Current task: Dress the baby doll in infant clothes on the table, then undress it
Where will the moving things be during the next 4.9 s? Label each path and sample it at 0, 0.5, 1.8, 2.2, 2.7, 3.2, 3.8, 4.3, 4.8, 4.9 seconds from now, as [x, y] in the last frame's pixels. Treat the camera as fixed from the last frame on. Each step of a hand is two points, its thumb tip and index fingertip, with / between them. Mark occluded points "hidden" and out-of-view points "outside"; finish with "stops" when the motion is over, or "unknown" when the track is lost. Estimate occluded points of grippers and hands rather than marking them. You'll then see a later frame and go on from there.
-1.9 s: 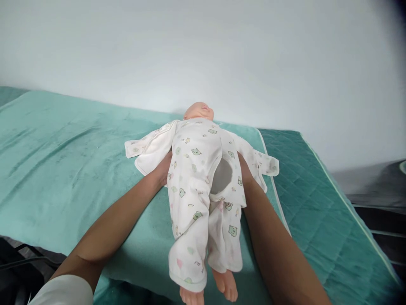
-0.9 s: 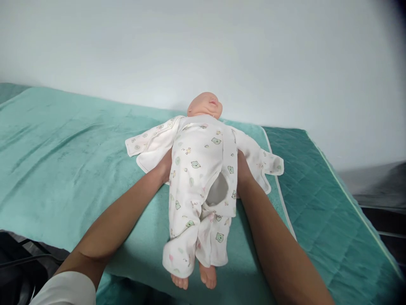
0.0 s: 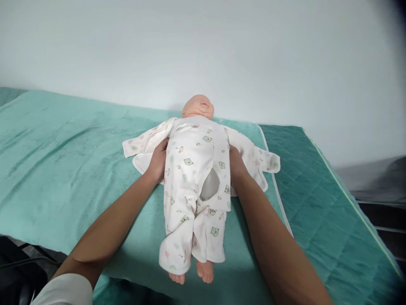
white printed baby pants: [195, 182] [194, 182] [194, 183] [194, 182] [194, 183] [192, 193] [192, 199] [191, 198] [192, 193] [192, 193]
left hand: [178, 146]/[180, 143] [169, 138]/[172, 137] [194, 126]/[187, 128] [185, 121]/[181, 123] [172, 134]/[179, 131] [157, 189]/[164, 181] [172, 263]/[172, 255] [150, 263]/[157, 257] [190, 260]/[196, 249] [190, 253]/[195, 245]
right hand: [209, 147]/[209, 149] [213, 144]/[210, 147] [206, 131]/[213, 141] [210, 123]/[210, 131] [214, 133]/[209, 129] [215, 212]/[211, 195] [186, 267]/[175, 268] [210, 279]/[196, 274] [212, 257]/[208, 257] [211, 262]/[207, 263]

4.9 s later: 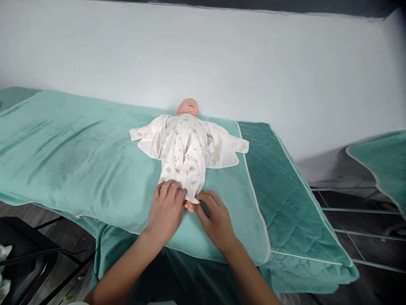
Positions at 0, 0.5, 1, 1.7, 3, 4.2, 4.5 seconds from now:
white printed baby pants: [184, 158] [184, 160] [184, 158] [182, 180] stops
white printed baby shirt: [215, 142] [215, 142] [215, 142] [215, 142] [216, 143] [187, 135] [187, 138]
left hand: [183, 198]/[186, 193] [175, 211]/[179, 206] [160, 203]/[160, 194] [155, 175]/[160, 167] [162, 167]/[163, 170] [172, 133]/[168, 138] [177, 129]/[179, 134]
right hand: [197, 201]/[194, 200] [203, 213]/[201, 209] [180, 204]/[177, 198] [207, 176]/[201, 168] [201, 173]/[199, 176] [205, 135]/[208, 139] [195, 117]/[200, 121]

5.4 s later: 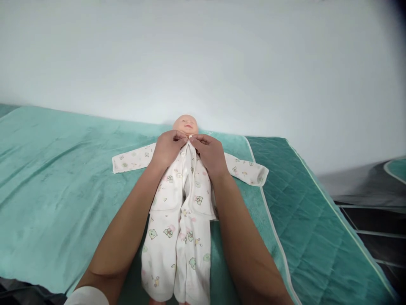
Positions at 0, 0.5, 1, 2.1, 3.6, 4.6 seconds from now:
left hand: [187, 139]/[188, 141] [190, 142]/[187, 140] [184, 146]/[187, 141] [182, 159]/[183, 161] [184, 165]/[182, 168] [186, 179]/[183, 180]
right hand: [191, 139]/[189, 140] [184, 149]/[186, 144] [191, 146]/[188, 148] [192, 163]/[192, 167] [192, 181]/[198, 185] [186, 175]/[188, 185]

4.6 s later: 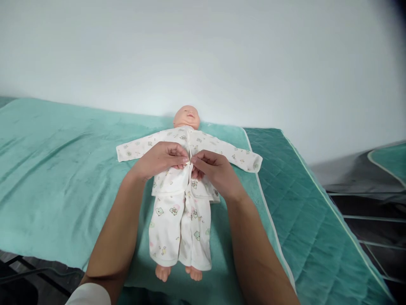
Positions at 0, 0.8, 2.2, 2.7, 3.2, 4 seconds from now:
left hand: [190, 160]/[187, 162] [190, 162]/[185, 163] [179, 168]/[184, 162] [169, 142]/[171, 144] [132, 156]/[133, 142] [160, 221]/[167, 208]
right hand: [190, 157]/[192, 167] [191, 155]/[194, 166] [188, 163]/[190, 160] [202, 152]/[203, 152] [225, 162]/[232, 150] [193, 277]/[191, 267]

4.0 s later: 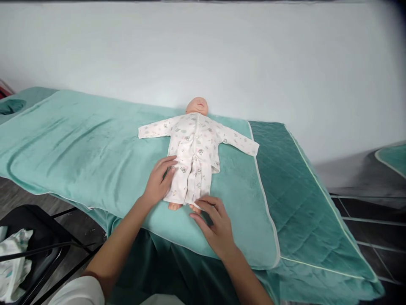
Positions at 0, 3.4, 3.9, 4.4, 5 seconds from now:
white baby garment with teal print: [13, 261] hidden outside [62, 244] [147, 172]
right hand: [195, 210]/[195, 202] [154, 268]/[145, 266] [149, 266]/[141, 270] [99, 266]/[96, 227] [149, 186]/[155, 161]

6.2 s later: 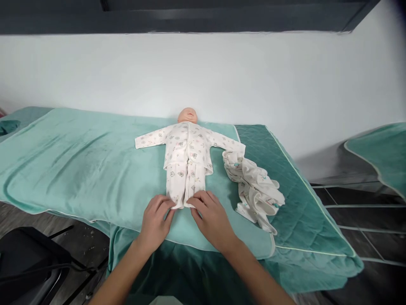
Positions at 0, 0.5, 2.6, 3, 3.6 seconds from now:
right hand: [193, 205]/[188, 205] [183, 206]/[178, 205] unknown

